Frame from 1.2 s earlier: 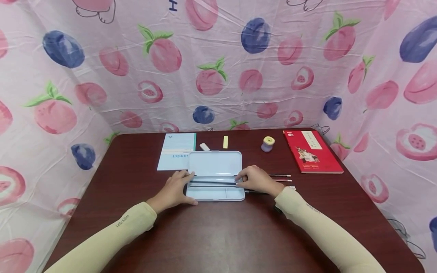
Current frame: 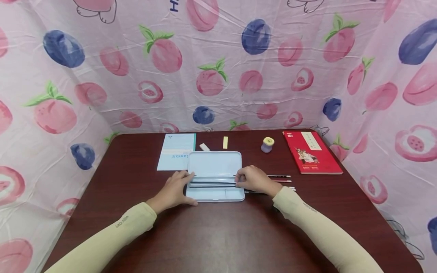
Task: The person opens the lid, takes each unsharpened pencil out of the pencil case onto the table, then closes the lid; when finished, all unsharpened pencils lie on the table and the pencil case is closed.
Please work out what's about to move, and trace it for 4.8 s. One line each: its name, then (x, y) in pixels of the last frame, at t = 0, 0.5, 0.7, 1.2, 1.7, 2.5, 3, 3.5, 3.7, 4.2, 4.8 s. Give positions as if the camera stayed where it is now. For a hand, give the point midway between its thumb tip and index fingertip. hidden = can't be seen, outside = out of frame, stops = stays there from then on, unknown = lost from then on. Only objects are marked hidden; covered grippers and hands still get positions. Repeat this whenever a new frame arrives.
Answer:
dark blue unsharpened pencil: (215, 183) (228, 183) (238, 186) (260, 189) (272, 196) stops
right hand: (240, 185) (253, 184) (263, 187) (287, 191) (301, 196) (298, 199) (287, 193) (252, 180) (244, 181) (240, 184) (240, 186)

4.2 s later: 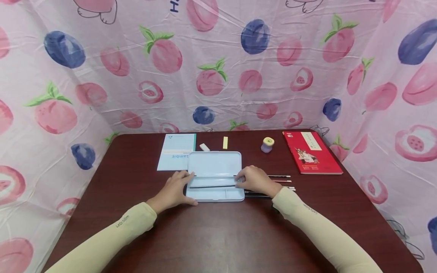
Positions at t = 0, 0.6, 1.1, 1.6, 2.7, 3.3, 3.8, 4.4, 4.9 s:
dark blue unsharpened pencil: (214, 187) (215, 186) (215, 186) (215, 184) (248, 186) (271, 201) stops
right hand: (239, 184) (240, 186) (240, 186) (241, 186) (276, 188) (301, 201) (301, 205) (293, 196) (257, 184)

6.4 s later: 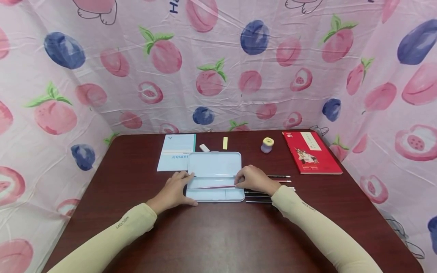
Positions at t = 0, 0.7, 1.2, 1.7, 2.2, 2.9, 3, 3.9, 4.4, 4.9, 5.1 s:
pink unsharpened pencil: (215, 187) (219, 185) (242, 186) (264, 196) (268, 204) stops
right hand: (239, 187) (245, 184) (270, 187) (292, 197) (297, 204) (295, 208) (295, 208) (264, 171) (243, 154) (239, 153) (242, 156)

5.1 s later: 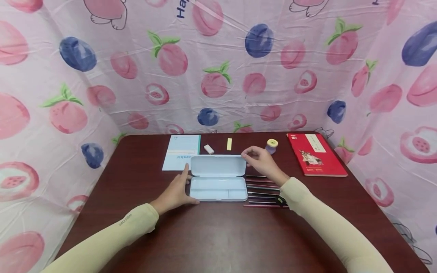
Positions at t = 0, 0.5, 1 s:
right hand: (245, 157) (240, 186) unknown

